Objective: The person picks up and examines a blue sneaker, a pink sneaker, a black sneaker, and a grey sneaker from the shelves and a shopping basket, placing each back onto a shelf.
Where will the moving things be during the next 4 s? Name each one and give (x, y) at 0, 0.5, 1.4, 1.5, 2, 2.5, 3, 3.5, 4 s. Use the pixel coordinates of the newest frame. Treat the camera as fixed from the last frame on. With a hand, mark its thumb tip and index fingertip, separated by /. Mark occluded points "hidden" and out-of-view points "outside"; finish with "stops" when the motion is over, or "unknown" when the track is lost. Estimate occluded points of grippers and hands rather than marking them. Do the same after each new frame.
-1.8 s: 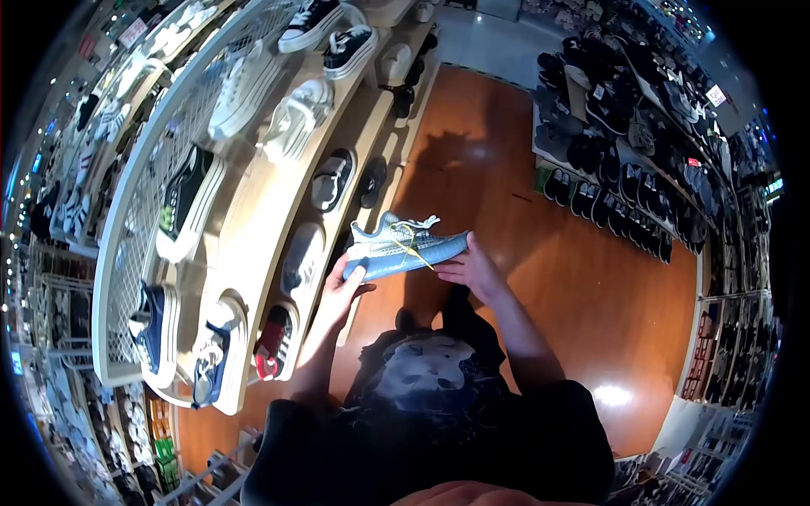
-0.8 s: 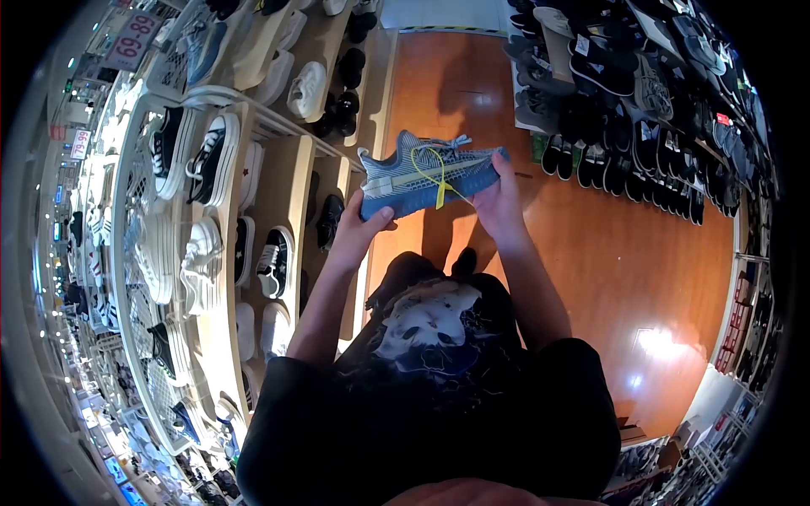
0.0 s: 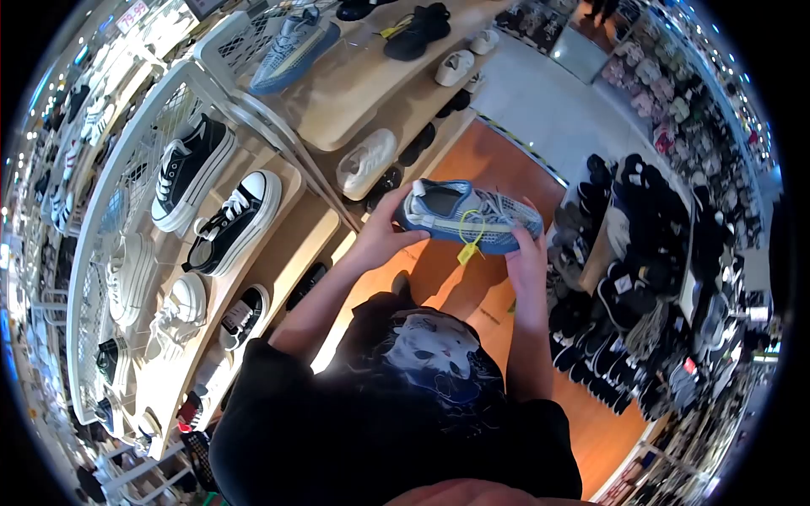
blue knit sneaker with yellow tag: (468, 216) (392, 137) (346, 90) (344, 90) (340, 94) (340, 94) (340, 94) hidden hidden
left hand: (423, 236)/(413, 188) (363, 171)/(336, 145) (338, 119)/(306, 111) (332, 128)/(296, 124) (441, 366)/(445, 371) (415, 417)/(415, 415) (379, 459)/(381, 455) (352, 498)/(355, 494) outside
right hand: (516, 222)/(522, 200) (433, 118)/(431, 108) (381, 69)/(374, 67) (387, 74)/(379, 73) (440, 193)/(442, 193) (387, 284)/(394, 283) (332, 341)/(337, 338) (254, 432)/(256, 425) (231, 439)/(234, 435)

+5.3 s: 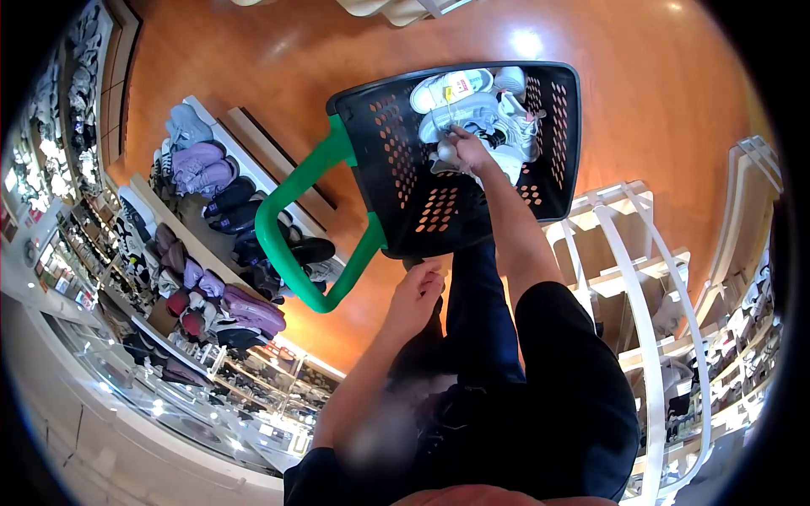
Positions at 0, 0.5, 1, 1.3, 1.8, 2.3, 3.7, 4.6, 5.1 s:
light grey sneaker with yellow tag: (458, 121) (461, 206) (326, 503) (336, 502) outside (393, 498) (484, 489) (491, 479) (518, 474)
left hand: (440, 279)/(439, 265) (412, 280)/(413, 259) (343, 394)/(407, 378) (313, 443)/(379, 415) outside (397, 489)/(414, 481) (513, 477)/(506, 471) (504, 476)/(509, 471) (524, 472)/(530, 469)
right hand: (448, 133)/(448, 126) (489, 180)/(486, 200) (402, 460)/(418, 462) (450, 464)/(453, 451) (409, 483)/(451, 479) (449, 466)/(452, 456) (474, 478)/(481, 472) (481, 468)/(485, 466) (506, 467)/(508, 465)

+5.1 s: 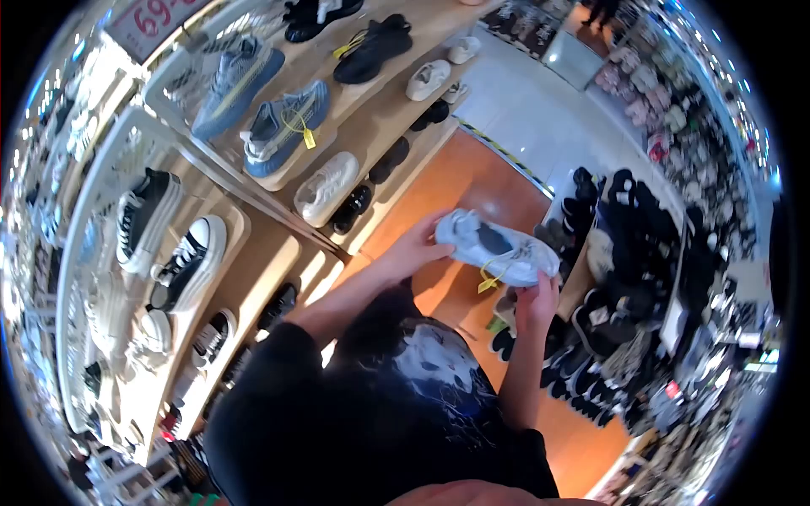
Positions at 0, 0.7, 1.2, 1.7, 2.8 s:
light grey sneaker with yellow tag: (496, 249) (476, 63) (449, 10) (440, 3) (437, 3)
left hand: (454, 247)/(454, 213) (456, 84)/(436, 67) (440, 28)/(418, 21) (425, 25)/(411, 18) (440, 27)/(423, 18)
right hand: (538, 270)/(543, 254) (509, 66)/(513, 63) (467, 12)/(462, 11) (458, 3)/(448, 3) (473, 11)/(465, 9)

